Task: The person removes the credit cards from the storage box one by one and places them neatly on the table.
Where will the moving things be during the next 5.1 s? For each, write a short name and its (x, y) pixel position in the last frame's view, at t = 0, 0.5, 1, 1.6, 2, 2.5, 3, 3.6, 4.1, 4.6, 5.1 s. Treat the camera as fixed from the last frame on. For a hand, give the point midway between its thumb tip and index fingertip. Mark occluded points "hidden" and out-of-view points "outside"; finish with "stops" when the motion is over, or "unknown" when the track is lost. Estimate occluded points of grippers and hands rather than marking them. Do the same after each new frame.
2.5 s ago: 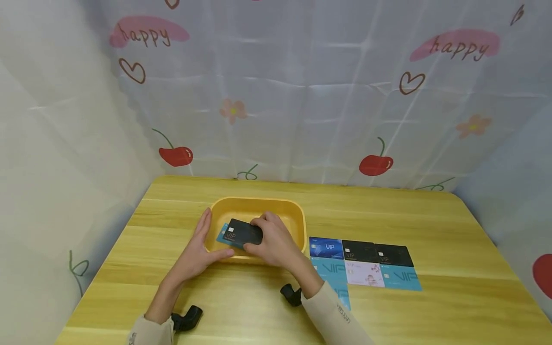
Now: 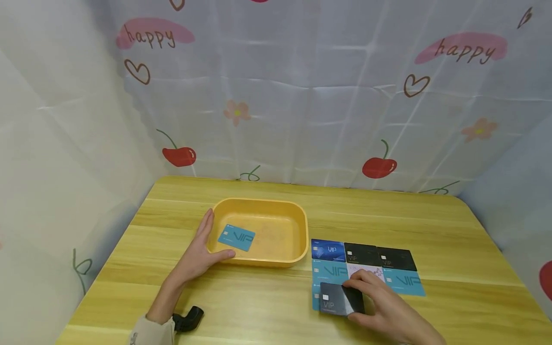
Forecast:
black VIP card: (342, 300) (362, 306) (371, 306) (372, 302) (372, 301) stops
right hand: (342, 302) (362, 309) (370, 308) (373, 307) (373, 306) (371, 304) (359, 282) (332, 268) (314, 258) (288, 247) (266, 242)

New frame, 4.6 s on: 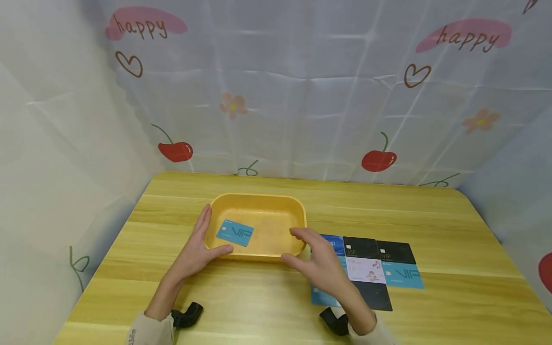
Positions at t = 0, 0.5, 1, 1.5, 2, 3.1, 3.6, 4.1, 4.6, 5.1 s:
right hand: (287, 243) (264, 238) (245, 233) (239, 231) (238, 232) (238, 238) (237, 237) stops

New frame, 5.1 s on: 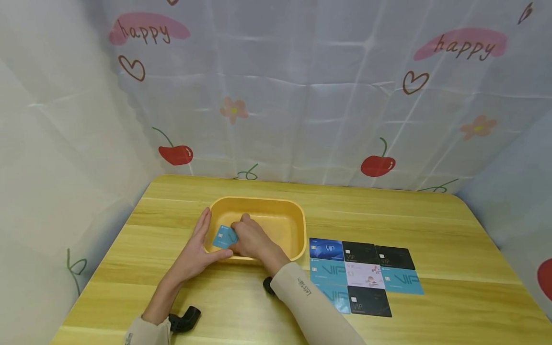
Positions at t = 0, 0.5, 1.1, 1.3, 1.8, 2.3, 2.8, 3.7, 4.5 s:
light blue VIP card: (230, 239) (231, 238) (232, 233) (233, 231) (239, 230) (251, 235) (273, 249) (311, 263) (331, 272)
right hand: (232, 240) (231, 239) (233, 232) (233, 231) (240, 230) (251, 235) (270, 249) (306, 261) (325, 270)

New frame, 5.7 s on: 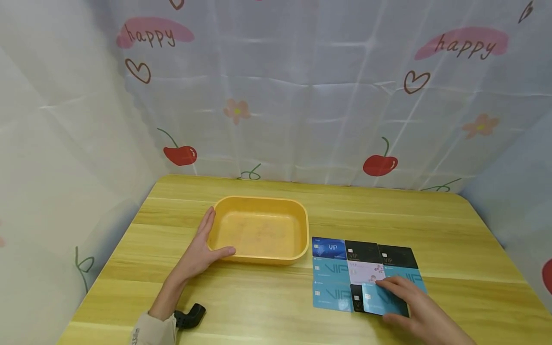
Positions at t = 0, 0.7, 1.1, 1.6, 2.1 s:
light blue VIP card: (385, 301) (412, 305) (412, 307) (414, 307) hidden
right hand: (378, 301) (405, 306) stops

